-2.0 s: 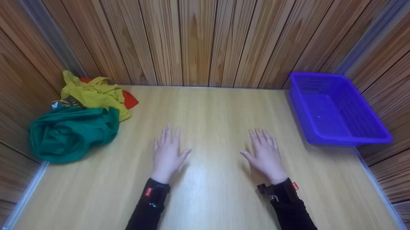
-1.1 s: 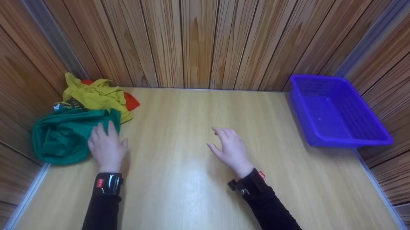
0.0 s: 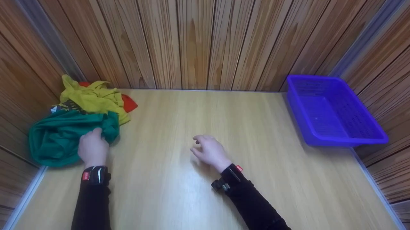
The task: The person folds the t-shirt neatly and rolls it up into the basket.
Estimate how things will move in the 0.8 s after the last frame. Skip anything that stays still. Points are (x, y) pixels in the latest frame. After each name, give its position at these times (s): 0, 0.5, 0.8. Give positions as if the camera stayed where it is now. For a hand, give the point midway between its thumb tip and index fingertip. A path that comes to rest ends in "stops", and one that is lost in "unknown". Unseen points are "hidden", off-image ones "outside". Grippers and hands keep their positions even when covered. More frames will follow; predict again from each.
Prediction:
green t-shirt: (69, 137) (76, 136) (92, 136)
left hand: (105, 134) (114, 119) (133, 115)
right hand: (195, 144) (189, 137) (191, 128)

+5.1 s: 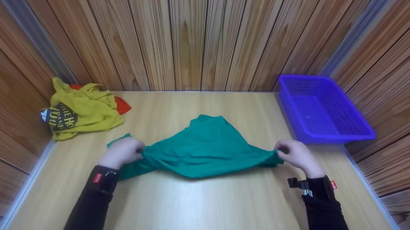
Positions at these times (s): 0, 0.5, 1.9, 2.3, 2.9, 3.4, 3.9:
green t-shirt: (205, 150) (202, 148) (203, 139) (198, 126) (193, 115) (194, 121) (194, 120)
left hand: (146, 155) (172, 143) (213, 121) (204, 91) (193, 79) (198, 86) (189, 83)
right hand: (280, 152) (267, 124) (252, 109) (251, 116) (237, 126) (230, 114) (239, 113)

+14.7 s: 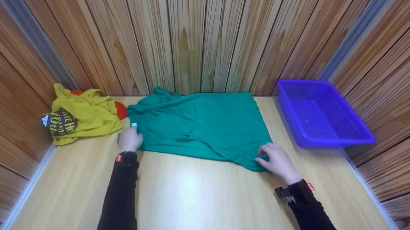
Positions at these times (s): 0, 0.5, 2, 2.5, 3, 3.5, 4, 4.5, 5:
left hand: (141, 133) (141, 135) (139, 173) (139, 167) (149, 135) (149, 140) (149, 131) (137, 128) (133, 130)
right hand: (260, 158) (257, 168) (271, 171) (271, 175) (280, 173) (285, 179) (287, 178) (292, 168) (294, 164)

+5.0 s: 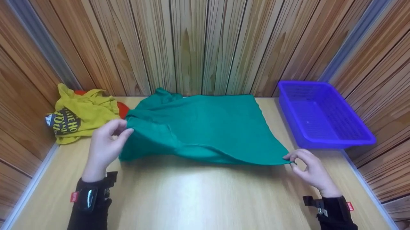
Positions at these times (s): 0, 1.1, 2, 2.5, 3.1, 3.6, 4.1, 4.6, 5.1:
green t-shirt: (202, 129) (200, 144) (199, 137) (201, 134) stops
left hand: (135, 129) (123, 164) (128, 127) (134, 122) (148, 114) (149, 116) (143, 125) (128, 144) (123, 158)
right hand: (295, 164) (286, 184) (282, 149) (277, 139) (272, 142) (272, 142) (271, 140) (278, 150) (281, 167)

